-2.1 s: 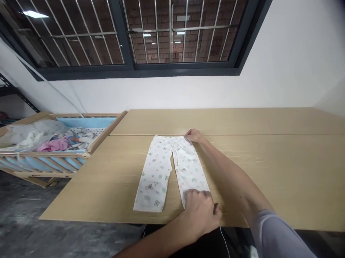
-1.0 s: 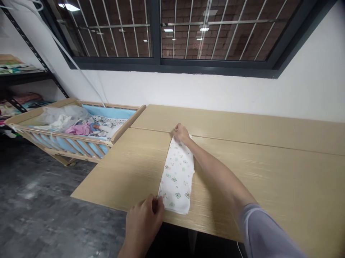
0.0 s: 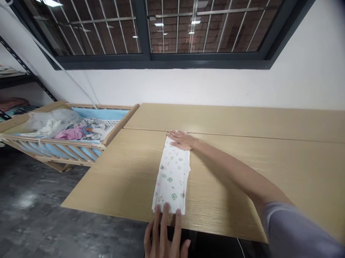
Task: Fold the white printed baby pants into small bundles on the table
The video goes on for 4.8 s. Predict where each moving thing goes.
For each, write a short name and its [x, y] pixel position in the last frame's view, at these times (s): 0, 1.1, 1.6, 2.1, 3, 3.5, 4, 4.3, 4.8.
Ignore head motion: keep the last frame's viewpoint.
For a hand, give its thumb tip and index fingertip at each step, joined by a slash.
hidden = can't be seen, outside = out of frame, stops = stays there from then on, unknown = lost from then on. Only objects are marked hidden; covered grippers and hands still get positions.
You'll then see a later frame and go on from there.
white printed baby pants: [172, 173] [180, 180] [177, 154] [182, 154] [176, 156] [178, 152] [180, 149] stops
left hand: [183, 235]/[178, 212] [152, 225]/[176, 218] [169, 136]/[171, 134] [181, 158]/[177, 154] [180, 179]/[174, 169] [165, 171]/[169, 173] [170, 141]/[171, 144] [170, 138]/[170, 139] [179, 155]/[173, 143]
right hand: [171, 144]/[167, 135] [197, 228]/[185, 226] [184, 138]/[183, 135] [178, 143]/[173, 138] [172, 146]/[167, 137] [191, 170]/[187, 168] [190, 141]/[188, 144] [187, 138]/[186, 136] [183, 156]/[181, 142]

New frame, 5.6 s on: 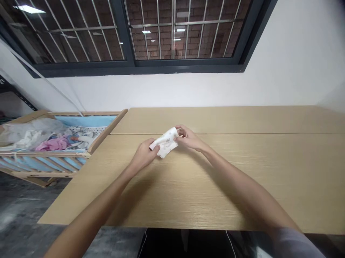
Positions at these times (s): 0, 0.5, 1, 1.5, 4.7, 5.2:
white printed baby pants: [165, 143] [167, 157] [165, 159] [168, 157] [170, 155] [169, 160]
left hand: [159, 146]/[159, 145] [165, 162]/[158, 161] [176, 180]/[169, 167] [157, 160]/[152, 159] [160, 134]/[157, 131] [220, 220]/[208, 215]
right hand: [174, 140]/[172, 130] [168, 146]/[166, 140] [169, 161]/[160, 154] [174, 143]/[171, 137] [184, 136]/[186, 135] [186, 137]/[189, 138]

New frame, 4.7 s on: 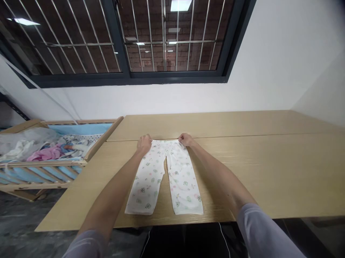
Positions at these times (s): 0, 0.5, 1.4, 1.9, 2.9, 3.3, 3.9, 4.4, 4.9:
white printed baby pants: [164, 159] [163, 163] [149, 180] [147, 174] [148, 175] [152, 187] [155, 164] [154, 160] [155, 164]
left hand: [155, 140]/[152, 137] [209, 215]/[199, 212] [127, 213]/[126, 228] [150, 233]/[146, 210] [137, 225]/[141, 208] unknown
right hand: [178, 140]/[179, 140] [179, 142]/[182, 142] [151, 140]/[152, 136] [130, 215]/[118, 196] [148, 214]/[143, 203] [166, 223]/[156, 224] [160, 148]/[160, 146] [145, 180]/[135, 175] [153, 154]/[148, 147]

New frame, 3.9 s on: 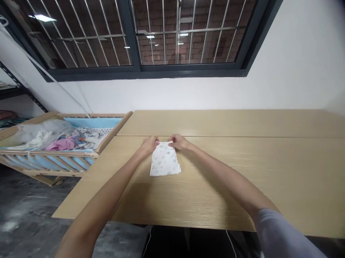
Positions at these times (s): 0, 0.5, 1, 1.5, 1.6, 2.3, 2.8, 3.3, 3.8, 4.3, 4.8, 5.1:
white printed baby pants: [164, 160] [164, 156] [164, 161] [167, 159] [169, 163] [170, 157] [171, 158] [172, 158] [168, 149] [172, 162] stops
left hand: [158, 142]/[159, 142] [171, 186]/[163, 179] [165, 183]/[163, 176] [151, 179]/[159, 177] [154, 181]/[160, 181] [159, 150]/[161, 151] [176, 167]/[168, 152] [172, 170]/[167, 156] [164, 155]/[162, 151] [167, 167]/[161, 163] [181, 188]/[174, 173] [180, 186]/[173, 172]
right hand: [170, 144]/[170, 142] [155, 177]/[145, 170] [163, 149]/[157, 142] [182, 174]/[178, 173] [184, 177]/[180, 177] [179, 147]/[177, 144] [173, 165]/[171, 150] [181, 168]/[177, 151] [178, 143]/[177, 137] [171, 149]/[170, 144] [173, 166]/[164, 158] [174, 155]/[167, 147]

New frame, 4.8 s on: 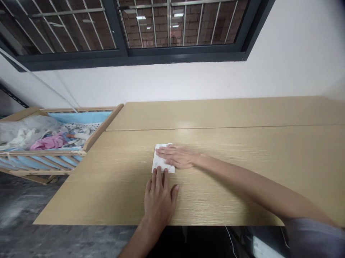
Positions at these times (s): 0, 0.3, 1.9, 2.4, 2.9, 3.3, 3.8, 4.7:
white printed baby pants: [163, 160] [163, 159] [124, 240] [130, 226] [140, 202] [167, 155] [175, 163] [153, 171]
right hand: [165, 163]/[155, 155] [167, 151]/[159, 143] [125, 229]/[124, 234] unknown

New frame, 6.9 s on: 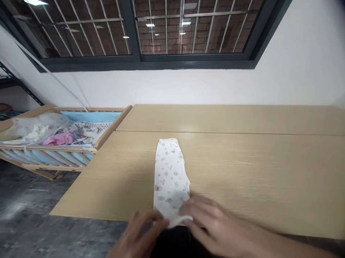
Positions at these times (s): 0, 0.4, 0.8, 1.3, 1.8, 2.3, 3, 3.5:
white printed baby pants: [171, 181] [169, 157] [172, 155] [169, 159] [169, 155] [170, 156] [170, 148] [172, 148]
left hand: [148, 223]/[166, 213] [160, 137]/[163, 138] [172, 162]/[166, 152] [174, 183]/[167, 170] [158, 173]/[162, 172] [159, 169]/[160, 170] [167, 142]/[163, 135] [174, 152]/[165, 140]
right hand: [187, 220]/[177, 217] [174, 140]/[173, 138] [169, 144]/[167, 138] [162, 151]/[156, 143] [176, 171]/[174, 160] [185, 168]/[183, 168] [174, 143]/[171, 135] [175, 153]/[174, 139]

